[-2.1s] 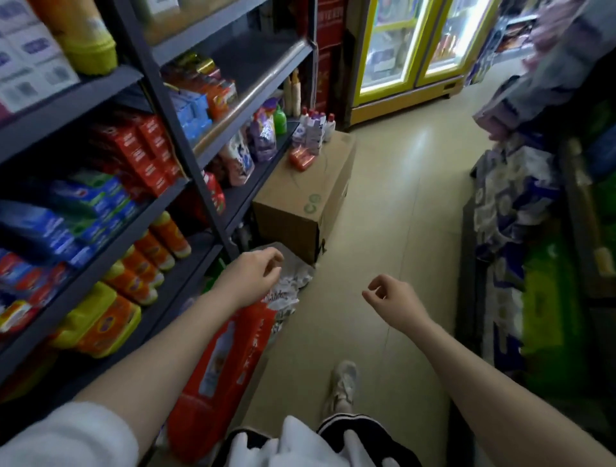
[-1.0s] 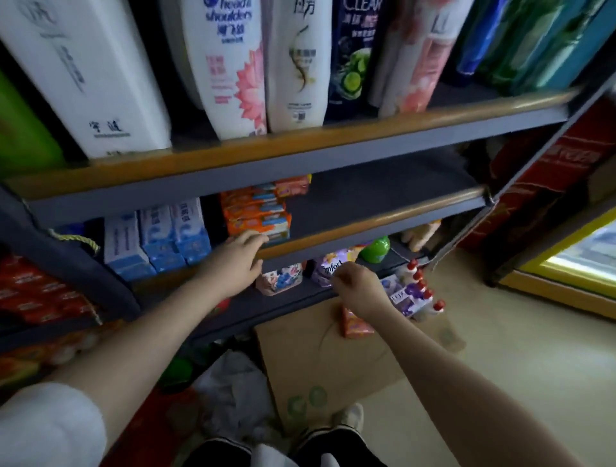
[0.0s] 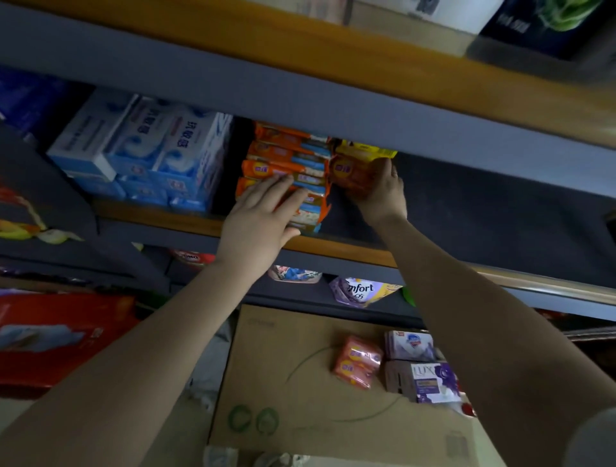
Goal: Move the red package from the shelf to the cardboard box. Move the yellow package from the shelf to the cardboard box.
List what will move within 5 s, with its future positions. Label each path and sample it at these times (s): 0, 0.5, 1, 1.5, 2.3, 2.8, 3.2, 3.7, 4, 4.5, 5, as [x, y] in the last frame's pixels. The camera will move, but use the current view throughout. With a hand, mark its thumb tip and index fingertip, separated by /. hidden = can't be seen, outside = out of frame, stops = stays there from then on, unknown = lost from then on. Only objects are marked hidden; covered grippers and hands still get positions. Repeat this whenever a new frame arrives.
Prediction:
red soap package: [352, 174] [382, 224] [355, 313] [366, 372] [352, 381] [341, 412] stops
yellow soap package: [368, 149] [368, 149] [368, 149] [368, 149] [368, 149] [368, 149] [368, 149] [368, 149] [362, 149] [403, 242] [428, 395]
left hand: [290, 236]/[296, 193] [341, 239]/[329, 203] [326, 291]/[331, 281] [353, 369]/[352, 352] [348, 373]/[330, 344] [340, 259]/[336, 221] [329, 225]/[318, 165] [327, 220]/[316, 170] [326, 219]/[318, 169] [379, 233]/[361, 202] [400, 372]/[409, 364]
right hand: [348, 189]/[378, 160] [360, 258]/[381, 222] [345, 339]/[371, 285] [382, 394]/[393, 358] [402, 375]/[395, 369] [401, 241]/[392, 232] [376, 182]/[389, 136] [370, 163]/[388, 124] [354, 169]/[394, 139] [380, 276]/[406, 220] [419, 420]/[431, 362]

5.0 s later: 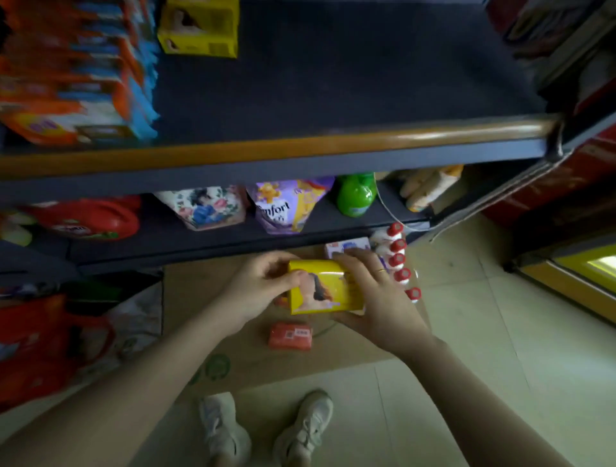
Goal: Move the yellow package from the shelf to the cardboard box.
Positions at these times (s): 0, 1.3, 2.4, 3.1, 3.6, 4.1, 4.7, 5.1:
red soap package: [291, 336] [305, 295] [288, 326] stops
yellow soap package: [325, 287] [353, 324] [338, 326] stops
yellow soap package: [199, 29] [199, 29] [199, 29] [195, 79] [257, 154] [361, 334] [351, 327] [355, 328]
left hand: [301, 275]/[304, 262] [289, 319]/[295, 279] [166, 162]/[104, 37] [165, 172]/[108, 74] [176, 180]/[168, 111] [289, 316]/[296, 303] [303, 317]/[310, 305] [285, 262]/[292, 246]
right hand: [323, 315]/[331, 254] [351, 322]/[357, 307] [211, 67]/[208, 28] [190, 106]/[219, 52] [243, 195]/[277, 127] [367, 384]/[373, 337] [353, 345]/[354, 313] [326, 261]/[324, 254]

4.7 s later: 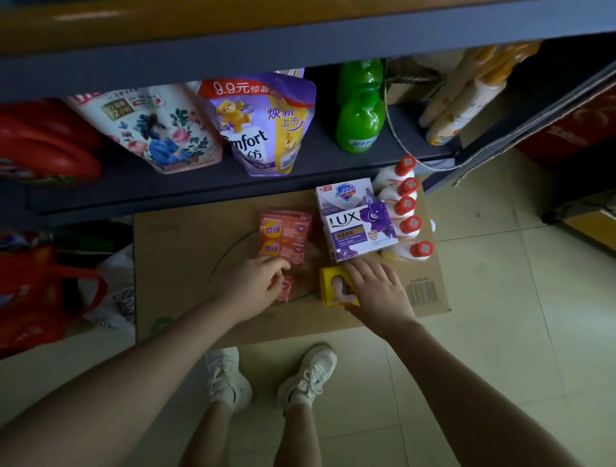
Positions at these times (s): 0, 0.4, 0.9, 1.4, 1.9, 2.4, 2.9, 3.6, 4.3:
yellow soap package: [344, 286] [344, 289] [344, 289] [340, 286] [341, 283] [339, 279] [339, 306] [351, 297] [338, 286]
left hand: [282, 275]/[291, 261] [228, 205]/[248, 184] [211, 238]/[231, 222] [274, 282]/[282, 270] [365, 291]/[348, 258] [320, 264]/[332, 266] [325, 295]/[332, 284] [304, 272]/[317, 284] [99, 121]/[107, 77]
right hand: [345, 306]/[347, 270] [275, 201]/[281, 192] [310, 261]/[320, 250] [344, 303]/[339, 257] [340, 321]/[339, 256] [371, 309]/[372, 240] [364, 267]/[360, 295] [361, 299]/[361, 295] [220, 136]/[232, 142]

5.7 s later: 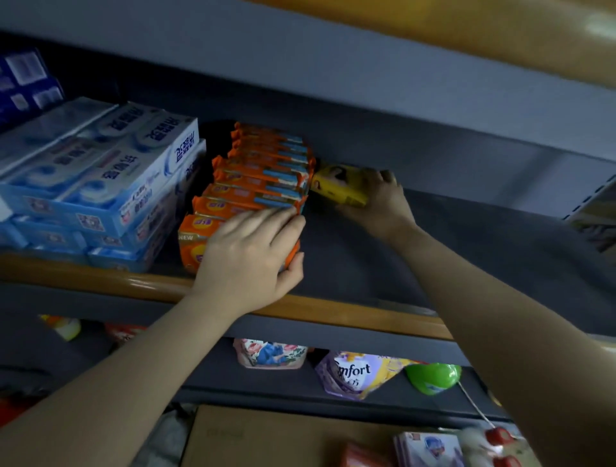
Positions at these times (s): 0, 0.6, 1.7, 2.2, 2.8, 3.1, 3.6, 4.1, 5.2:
yellow soap package: [341, 184] [439, 321] outside outside outside stops
yellow soap package: [347, 181] [347, 181] [347, 181] [347, 181] [347, 181] [347, 181] [337, 186] [349, 223] outside
left hand: [296, 242]/[295, 215] [391, 337]/[378, 274] outside outside [331, 272]/[308, 223] [307, 251]/[290, 214] [297, 244]/[290, 212] [296, 249]/[291, 215] outside/[446, 462]
right hand: [338, 205]/[362, 169] [446, 368]/[419, 294] outside outside [444, 294]/[426, 293] [362, 225]/[369, 208] [343, 204]/[356, 177] [352, 247]/[374, 222] outside/[518, 422]

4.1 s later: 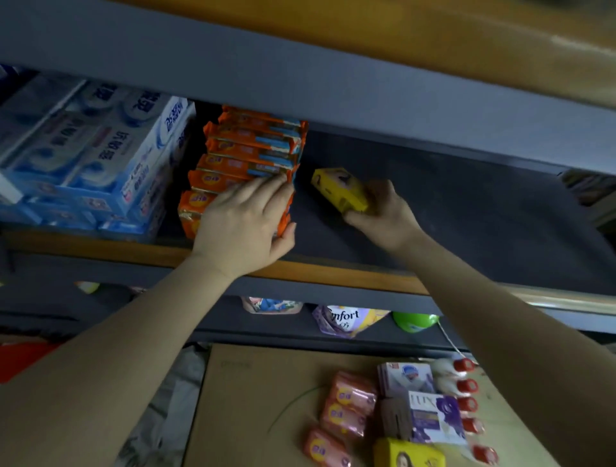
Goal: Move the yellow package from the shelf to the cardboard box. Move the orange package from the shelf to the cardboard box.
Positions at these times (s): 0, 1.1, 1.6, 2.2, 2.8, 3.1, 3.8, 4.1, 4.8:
yellow soap package: [341, 190] [441, 425] outside outside outside outside stops
orange and blue soap package: [212, 214] [212, 214] [212, 214] [212, 214] [212, 214] [212, 214] [212, 214] [212, 214] [259, 236]
left hand: [288, 219]/[283, 186] [396, 395]/[408, 388] [425, 428]/[429, 454] [408, 442]/outside [400, 462]/[395, 452] [375, 447]/[390, 451] [150, 299]/[174, 242] [123, 327]/[160, 265] [163, 272]/[170, 199]
right hand: [343, 214]/[365, 187] outside/[463, 363] [488, 423]/[487, 463] outside outside/[456, 453] [452, 451]/[448, 453] [240, 260]/[226, 191] [273, 260]/[247, 199] [290, 252]/[290, 212]

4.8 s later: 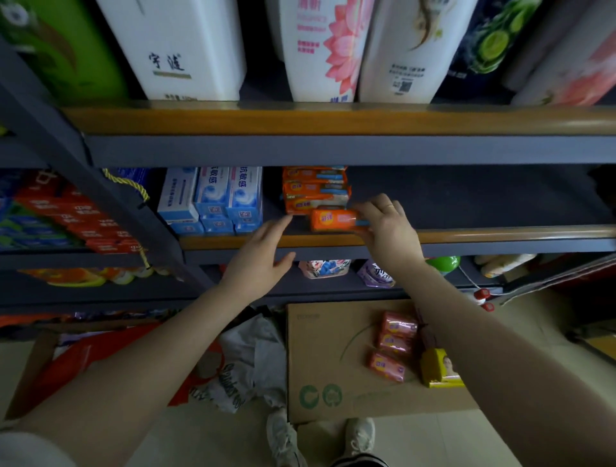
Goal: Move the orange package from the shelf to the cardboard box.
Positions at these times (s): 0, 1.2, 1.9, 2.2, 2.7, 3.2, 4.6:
orange and blue soap package: [338, 220] [442, 300] [398, 344] [357, 332] [350, 332] [352, 323] [355, 321]
left hand: [294, 248]/[289, 206] [414, 286]/[428, 312] [388, 333]/[376, 307] [330, 316]/[327, 303] [314, 333]/[316, 329] [320, 328]/[322, 327] [278, 236]/[259, 196]
right hand: [360, 227]/[355, 201] [485, 261]/[480, 264] [404, 351]/[399, 336] [366, 340]/[366, 323] [368, 335]/[364, 331] [357, 319]/[356, 308] [325, 225]/[329, 201]

